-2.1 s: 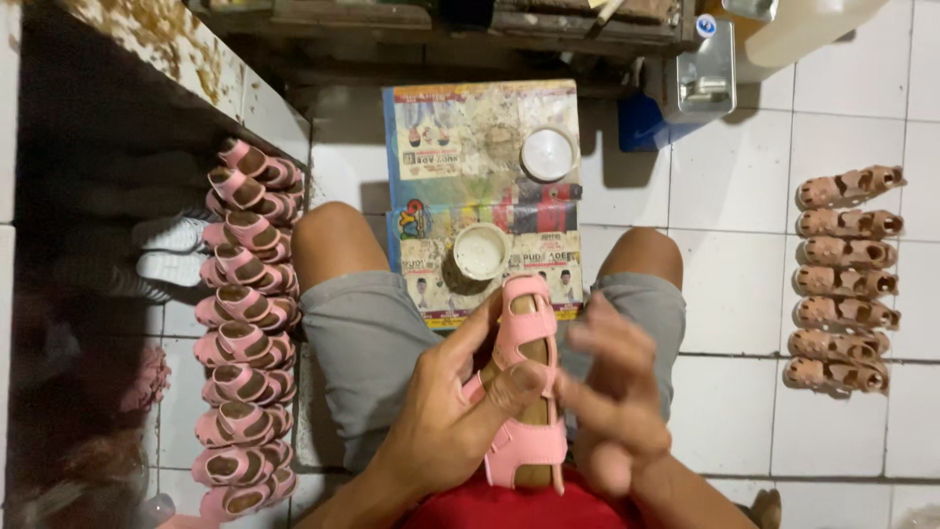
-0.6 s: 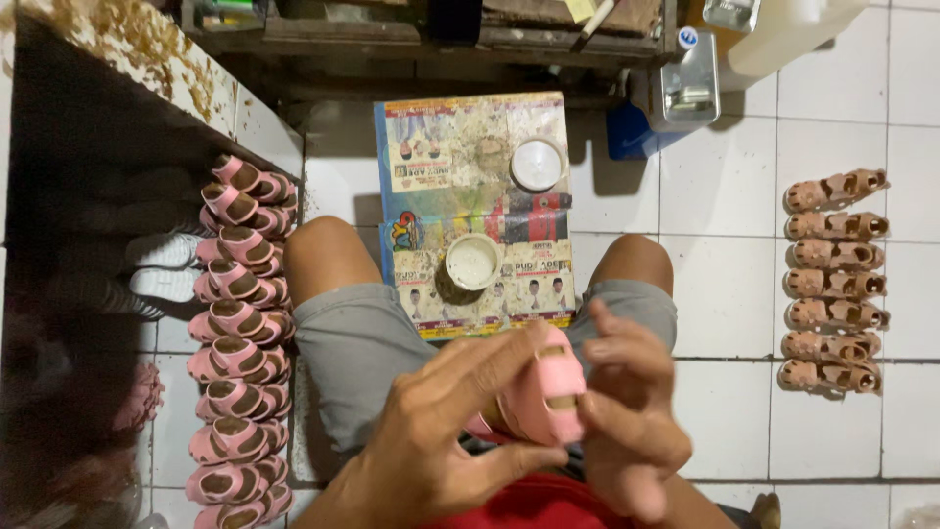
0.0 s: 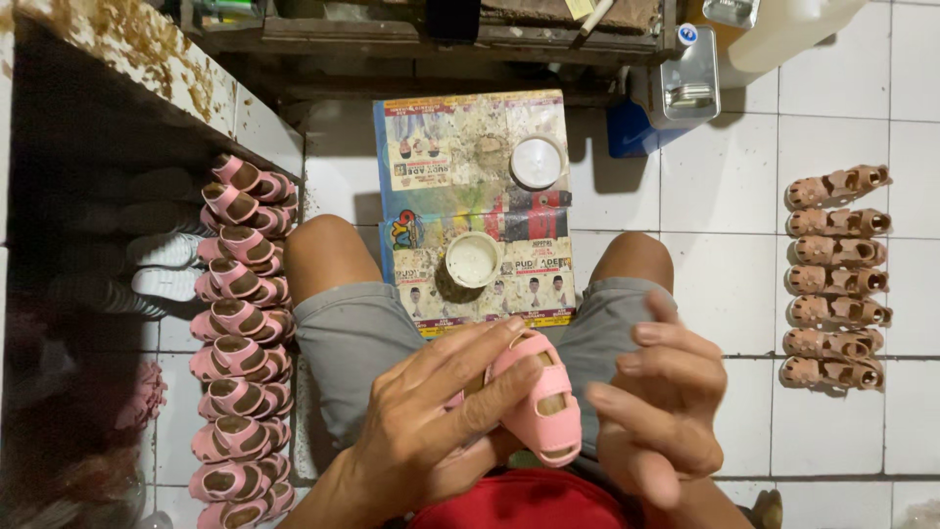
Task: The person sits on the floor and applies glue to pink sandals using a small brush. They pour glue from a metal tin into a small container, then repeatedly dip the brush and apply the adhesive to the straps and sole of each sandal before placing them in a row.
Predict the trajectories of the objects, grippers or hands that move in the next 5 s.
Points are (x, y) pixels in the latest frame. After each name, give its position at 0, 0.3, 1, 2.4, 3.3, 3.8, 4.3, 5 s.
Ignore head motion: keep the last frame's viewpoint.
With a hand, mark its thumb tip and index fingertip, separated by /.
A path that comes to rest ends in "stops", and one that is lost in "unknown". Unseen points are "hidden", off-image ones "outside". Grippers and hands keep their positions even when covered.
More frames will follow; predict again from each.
pink strappy sandal: (538, 397) (538, 398) (374, 369) (456, 347) (409, 341) outside outside hidden
pink strappy sandal: (229, 482) (229, 482) (229, 482) (229, 482) (229, 482) hidden hidden (207, 511)
left hand: (501, 425)/(541, 358) (509, 421)/(548, 378) (264, 335)/(356, 287) (401, 297)/(470, 305) (313, 296)/(372, 271) (141, 226)/(189, 241) (222, 319)/(251, 332) (197, 455)/(200, 462)
right hand: (667, 505)/(589, 393) (681, 485)/(584, 383) (468, 292)/(468, 252) (486, 484)/(463, 354) (440, 466)/(485, 291) (116, 112)/outside outside (547, 213)/(554, 172)

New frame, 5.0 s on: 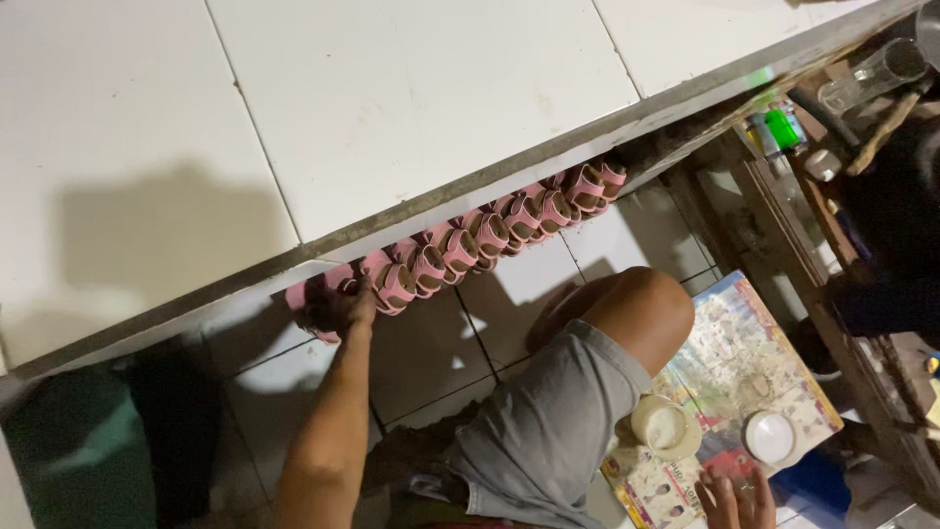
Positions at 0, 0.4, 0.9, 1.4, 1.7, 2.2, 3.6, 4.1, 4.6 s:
pink strappy sandal: (326, 298) (330, 311) (565, 336) outside outside outside outside outside outside
left hand: (359, 261)/(352, 265) (330, 274)/(330, 267) (538, 334)/(563, 282) outside outside outside outside outside outside
right hand: (725, 468)/(759, 453) (673, 487)/(700, 465) (650, 447)/(683, 427) outside outside outside outside outside outside

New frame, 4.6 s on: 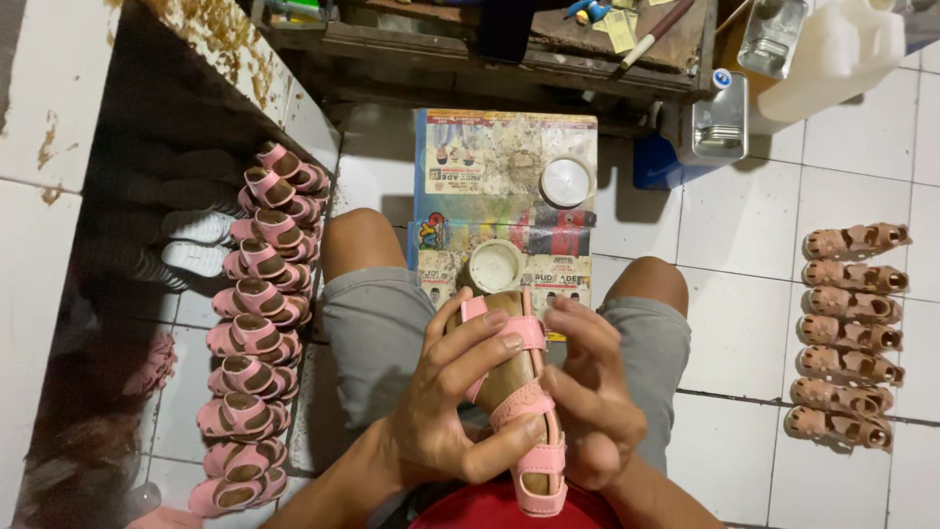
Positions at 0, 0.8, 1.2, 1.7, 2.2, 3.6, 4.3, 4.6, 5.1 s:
pink strappy sandal: (515, 397) (511, 379) (518, 386) (508, 357) (507, 347) (442, 329) (524, 351) (530, 358) (527, 363)
left hand: (532, 418)/(529, 429) (526, 399)/(526, 402) (531, 406)/(535, 405) (530, 385)/(525, 363) (529, 379)/(520, 340) (470, 353)/(440, 310) (522, 382)/(511, 299) (530, 398)/(521, 300) (543, 428)/(532, 308)
right hand: (613, 456)/(545, 378) (616, 462)/(544, 382) (606, 445)/(542, 366) (610, 437)/(544, 366) (590, 475)/(557, 376) (550, 349)/(521, 326) (605, 394)/(539, 325) (615, 398)/(548, 333) (605, 414)/(556, 340)

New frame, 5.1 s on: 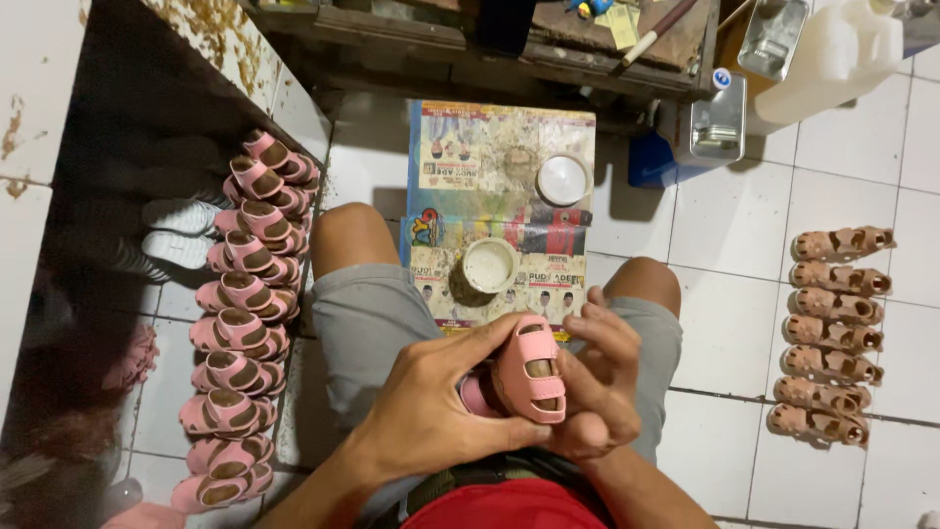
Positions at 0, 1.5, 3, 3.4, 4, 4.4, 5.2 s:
pink strappy sandal: (526, 370) (431, 357) (523, 364) (522, 360) (515, 356) (525, 371) (531, 370)
left hand: (540, 437)/(532, 313) (412, 344)/(435, 297) (524, 328)/(530, 276) (521, 315)/(538, 283) (510, 307)/(532, 295) (516, 311)/(550, 329) (530, 340)/(534, 282)
right hand: (604, 424)/(555, 346) (506, 299)/(513, 285) (613, 463)/(559, 384) (595, 433)/(545, 360) (601, 422)/(555, 357) (593, 479)/(539, 396) (602, 464)/(550, 381)

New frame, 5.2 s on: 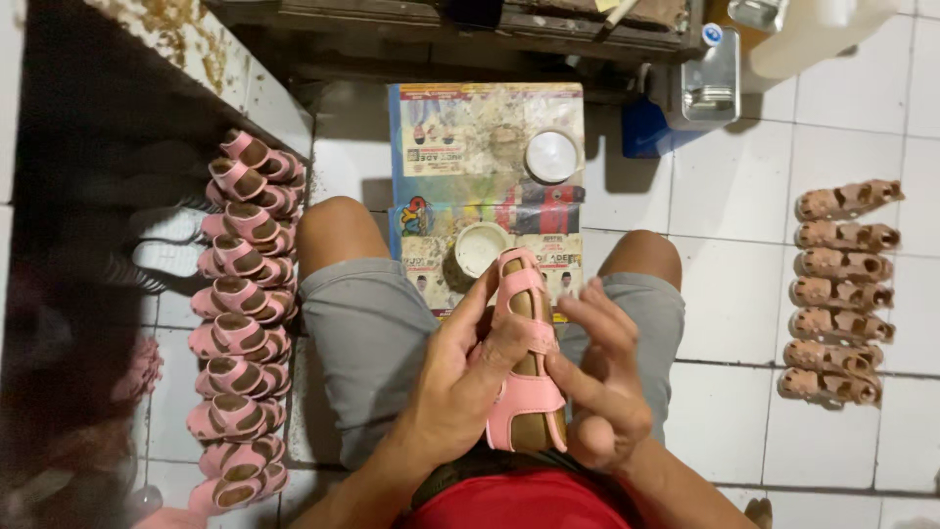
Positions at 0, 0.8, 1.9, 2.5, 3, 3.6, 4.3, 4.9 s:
pink strappy sandal: (524, 353) (529, 376) (568, 379) (575, 385) (550, 384) (490, 357) (397, 307) (476, 324)
left hand: (520, 323)/(523, 262) (538, 369)/(514, 270) (591, 460)/(566, 301) (574, 443)/(590, 349) (565, 417)/(597, 416) (424, 283)/(505, 291) (338, 267)/(397, 245) (432, 270)/(497, 263)
right hand: (603, 444)/(546, 362) (617, 461)/(559, 372) (670, 454)/(613, 363) (714, 462)/(624, 367) (740, 460)/(613, 371) (534, 384)/(505, 330) (481, 278)/(482, 240) (524, 398)/(494, 315)

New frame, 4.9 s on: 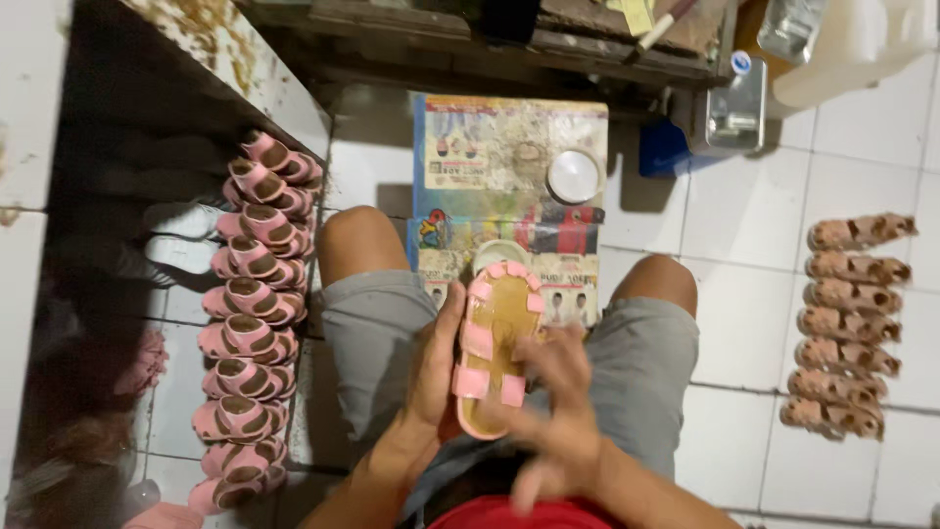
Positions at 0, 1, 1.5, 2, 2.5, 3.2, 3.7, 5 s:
pink strappy sandal: (496, 348) (448, 299) outside outside hidden hidden hidden hidden
pink strappy sandal: (232, 419) (232, 419) (232, 419) (232, 419) (207, 426) (386, 393) (531, 436) (534, 433)
left hand: (456, 291)/(520, 287) (340, 303)/(414, 230) (165, 317)/(200, 310) (148, 384)/(168, 386) (146, 452)/(163, 428) (457, 406)/(385, 360) (542, 458)/(560, 473) (579, 517)/(569, 469)
right hand: (547, 433)/(518, 342) (476, 383)/(571, 254) outside outside (508, 257)/(506, 210) (536, 300)/(537, 294) (682, 466)/(588, 371) (665, 505)/(588, 394)

